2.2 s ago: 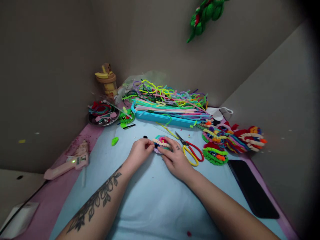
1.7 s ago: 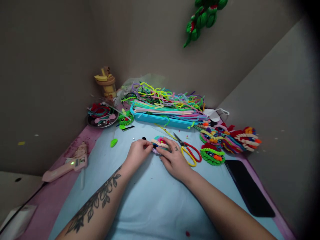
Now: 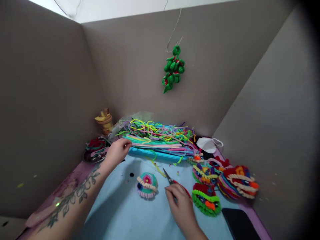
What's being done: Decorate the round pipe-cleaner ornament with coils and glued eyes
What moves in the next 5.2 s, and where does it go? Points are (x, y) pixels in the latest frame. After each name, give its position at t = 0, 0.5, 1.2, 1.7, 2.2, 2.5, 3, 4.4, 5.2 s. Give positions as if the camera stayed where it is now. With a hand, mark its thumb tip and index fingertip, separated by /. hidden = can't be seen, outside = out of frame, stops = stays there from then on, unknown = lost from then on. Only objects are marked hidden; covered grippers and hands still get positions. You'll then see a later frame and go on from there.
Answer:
blue pipe cleaner: hidden hidden hidden hidden (147, 121) (153, 122) (140, 95) (156, 208) (156, 202)
small black craft eye: (131, 175) (131, 175) (131, 175) (131, 175) (131, 175) (131, 175) (131, 175) (131, 175) (139, 180)
left hand: (130, 144)/(132, 145) (158, 138)/(157, 138) (152, 147)/(155, 146) (159, 137)/(156, 137) (147, 120)/(146, 120) (144, 122)/(143, 121) (140, 102)/(143, 106) (152, 217)/(155, 214) (134, 177)/(135, 175)
right hand: (169, 190)/(165, 191) (167, 194)/(163, 194) (167, 194)/(162, 194) (166, 194)/(162, 193) (166, 193)/(162, 194) (166, 193)/(162, 195) (165, 195)/(161, 196) (155, 216)/(158, 221) (156, 209)/(153, 204)

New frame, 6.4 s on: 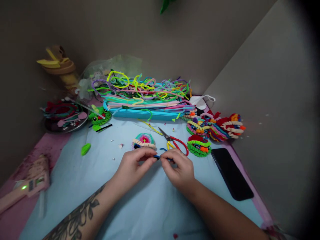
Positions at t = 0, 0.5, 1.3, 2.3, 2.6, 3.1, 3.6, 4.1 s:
blue pipe cleaner: (162, 155) (166, 158) (162, 156) (158, 165) (159, 163) (161, 160) (157, 153) (159, 153)
left hand: (154, 159)/(157, 154) (154, 158)/(158, 158) (152, 161)/(156, 158) (153, 166)/(157, 165) (151, 169)/(155, 172) (151, 160)/(151, 165) (153, 158)/(154, 159) (151, 161)/(154, 158)
right hand: (163, 158)/(161, 160) (161, 158)/(159, 159) (160, 158)/(160, 162) (162, 165)/(158, 169) (158, 169)/(155, 172) (159, 159)/(156, 160) (155, 160)/(157, 161) (160, 161)/(158, 164)

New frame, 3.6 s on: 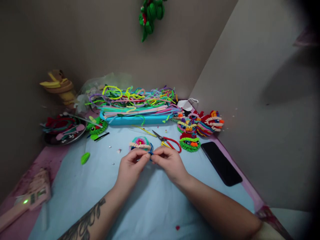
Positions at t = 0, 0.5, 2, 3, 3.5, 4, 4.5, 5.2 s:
blue pipe cleaner: (152, 150) (154, 150) (154, 155) (153, 153) (152, 155) (153, 158) (156, 153) (158, 155)
right hand: (151, 157)/(153, 157) (155, 157)/(154, 159) (151, 159)/(154, 160) (154, 159)/(153, 161) (149, 161)/(152, 160) (154, 162)/(156, 164) (156, 159)/(155, 157) (158, 159)/(154, 159)

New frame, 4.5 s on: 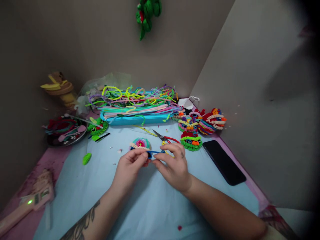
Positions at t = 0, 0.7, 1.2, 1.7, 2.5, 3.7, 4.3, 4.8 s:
blue pipe cleaner: (155, 153) (158, 155) (159, 156) (156, 159) (152, 158) (102, 131) (92, 131) (97, 131)
small black craft eye: (150, 156) (152, 159) (152, 159) (152, 160) (151, 158) (100, 136) (86, 138) (93, 141)
scissors with red and yellow handles: (166, 139) (166, 139) (166, 139) (166, 139) (166, 139) (164, 147) (114, 161) (112, 154)
left hand: (149, 154)/(148, 153) (152, 157)/(152, 157) (153, 158)/(154, 158) (153, 158)/(152, 162) (152, 156)/(152, 159) (97, 135)/(103, 137) (81, 137)/(87, 140) (91, 139)/(96, 143)
right hand: (156, 159)/(155, 158) (158, 159)/(154, 160) (158, 160)/(154, 160) (157, 161)/(153, 159) (158, 159)/(152, 159) (163, 155)/(163, 154) (105, 162)/(114, 170) (104, 153)/(115, 161)

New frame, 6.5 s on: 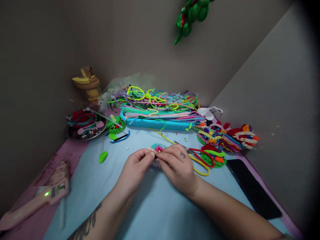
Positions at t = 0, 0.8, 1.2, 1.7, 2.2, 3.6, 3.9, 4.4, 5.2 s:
small black craft eye: (155, 155) (154, 155) (155, 155) (155, 154) (158, 154) (161, 150) (171, 162) (166, 159) (166, 159)
left hand: (157, 153)/(154, 161) (155, 151)/(153, 159) (156, 152)/(153, 160) (154, 152)/(153, 158) (154, 156)/(159, 148) (152, 152)/(155, 151) (145, 150)/(150, 145) (151, 152)/(155, 144) (146, 152)/(150, 141)
right hand: (160, 158)/(154, 156) (158, 158)/(155, 154) (158, 157)/(155, 158) (158, 155)/(157, 157) (160, 153)/(163, 156) (165, 150)/(166, 153) (174, 159)/(175, 163) (168, 159)/(167, 162) (177, 163)/(168, 160)

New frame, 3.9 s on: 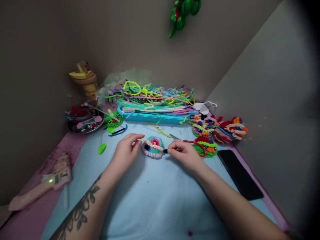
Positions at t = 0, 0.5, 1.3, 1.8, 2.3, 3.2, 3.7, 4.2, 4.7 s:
small black craft eye: (166, 151) (161, 150) stops
left hand: (141, 141)/(145, 137) (147, 143)/(151, 137) (142, 144)/(147, 134) (143, 145)/(147, 135) (148, 149)/(148, 137) (147, 147)/(146, 136) unknown
right hand: (168, 149)/(169, 153) (163, 150)/(162, 152) (171, 153)/(163, 150) (170, 156)/(161, 148) (168, 157)/(158, 150) (169, 155)/(157, 148) (174, 151)/(164, 147) (167, 152)/(161, 151) (157, 160)/(151, 152)

